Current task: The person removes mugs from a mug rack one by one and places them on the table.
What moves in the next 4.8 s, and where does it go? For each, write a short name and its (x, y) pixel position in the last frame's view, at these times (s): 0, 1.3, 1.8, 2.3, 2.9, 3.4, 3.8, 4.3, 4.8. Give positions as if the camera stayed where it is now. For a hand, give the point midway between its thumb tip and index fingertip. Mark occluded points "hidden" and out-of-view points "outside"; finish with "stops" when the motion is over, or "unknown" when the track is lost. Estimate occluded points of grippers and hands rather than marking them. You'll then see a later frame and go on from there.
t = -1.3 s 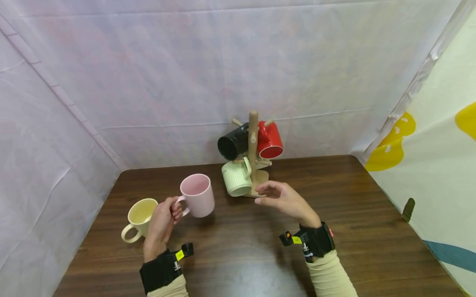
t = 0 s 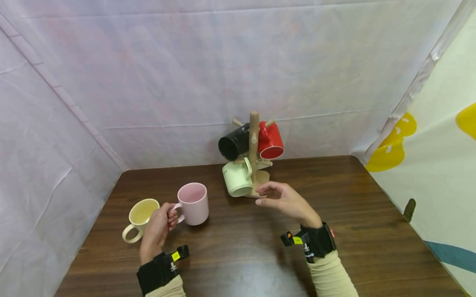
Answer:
left hand: (172, 209) (173, 212) (173, 212) (174, 213) (175, 213) (176, 213) (176, 214) (176, 218) (176, 220)

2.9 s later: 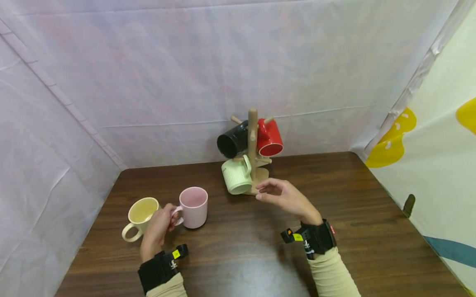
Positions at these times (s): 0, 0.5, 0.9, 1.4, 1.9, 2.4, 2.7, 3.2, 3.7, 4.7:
pink mug: (193, 207) (193, 207) (192, 208) (191, 210) (190, 210) (189, 210) (188, 211) (189, 211) (183, 213) (183, 213)
left hand: (174, 211) (176, 211) (176, 212) (175, 217) (175, 218) (175, 219) (175, 219) (175, 218) (172, 220) (166, 206)

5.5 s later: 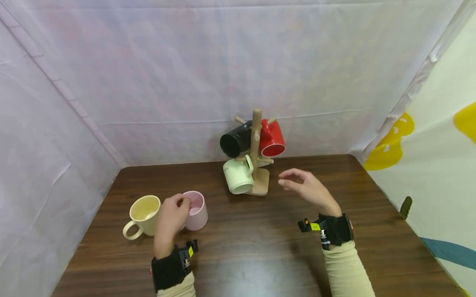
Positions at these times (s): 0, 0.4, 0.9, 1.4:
left hand: (189, 199) (202, 196) (217, 196) (226, 194)
right hand: (278, 180) (287, 163) (287, 146) (275, 136)

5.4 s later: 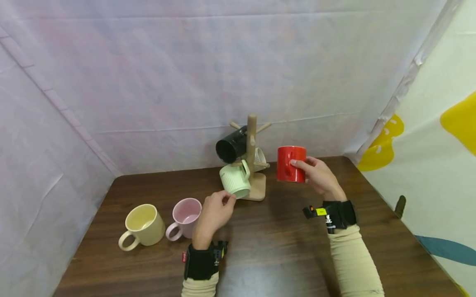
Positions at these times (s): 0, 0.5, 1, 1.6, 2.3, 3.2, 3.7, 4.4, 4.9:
red mug with white interior: (292, 164) (288, 181) (284, 186) (280, 188) (275, 191) (275, 190) (273, 190) (271, 191) (269, 193)
left hand: (234, 198) (237, 198) (242, 196) (248, 191) (258, 182) (267, 187) (266, 189) (262, 193) (258, 197)
right hand: (292, 160) (289, 174) (284, 178) (280, 181) (275, 184) (275, 183) (273, 183) (271, 185) (269, 188)

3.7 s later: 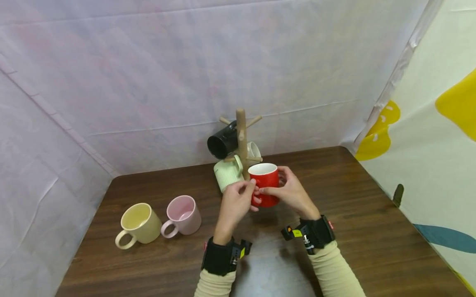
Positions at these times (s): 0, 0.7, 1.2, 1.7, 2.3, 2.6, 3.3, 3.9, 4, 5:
red mug with white interior: (264, 185) (262, 185) (260, 188) (258, 189) (255, 190) (254, 191) (251, 194) (246, 196) (245, 196) (234, 201)
left hand: (256, 184) (252, 189) (248, 192) (246, 193) (241, 196) (239, 197) (233, 199) (227, 199) (226, 199) (215, 203)
right hand: (265, 178) (262, 180) (261, 183) (259, 184) (257, 185) (256, 186) (254, 189) stops

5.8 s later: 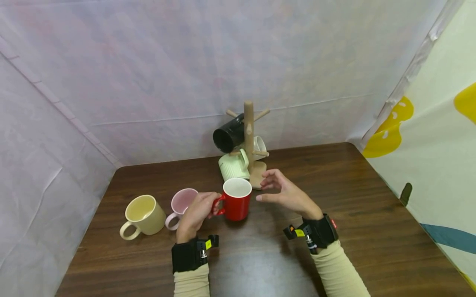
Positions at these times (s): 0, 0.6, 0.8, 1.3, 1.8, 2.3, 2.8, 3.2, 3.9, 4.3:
red mug with white interior: (237, 200) (236, 201) (237, 201) (237, 202) (237, 203) (236, 205) (234, 207) (232, 209) stops
left hand: (218, 200) (218, 202) (219, 202) (219, 203) (219, 203) (218, 206) (217, 211) (215, 216) stops

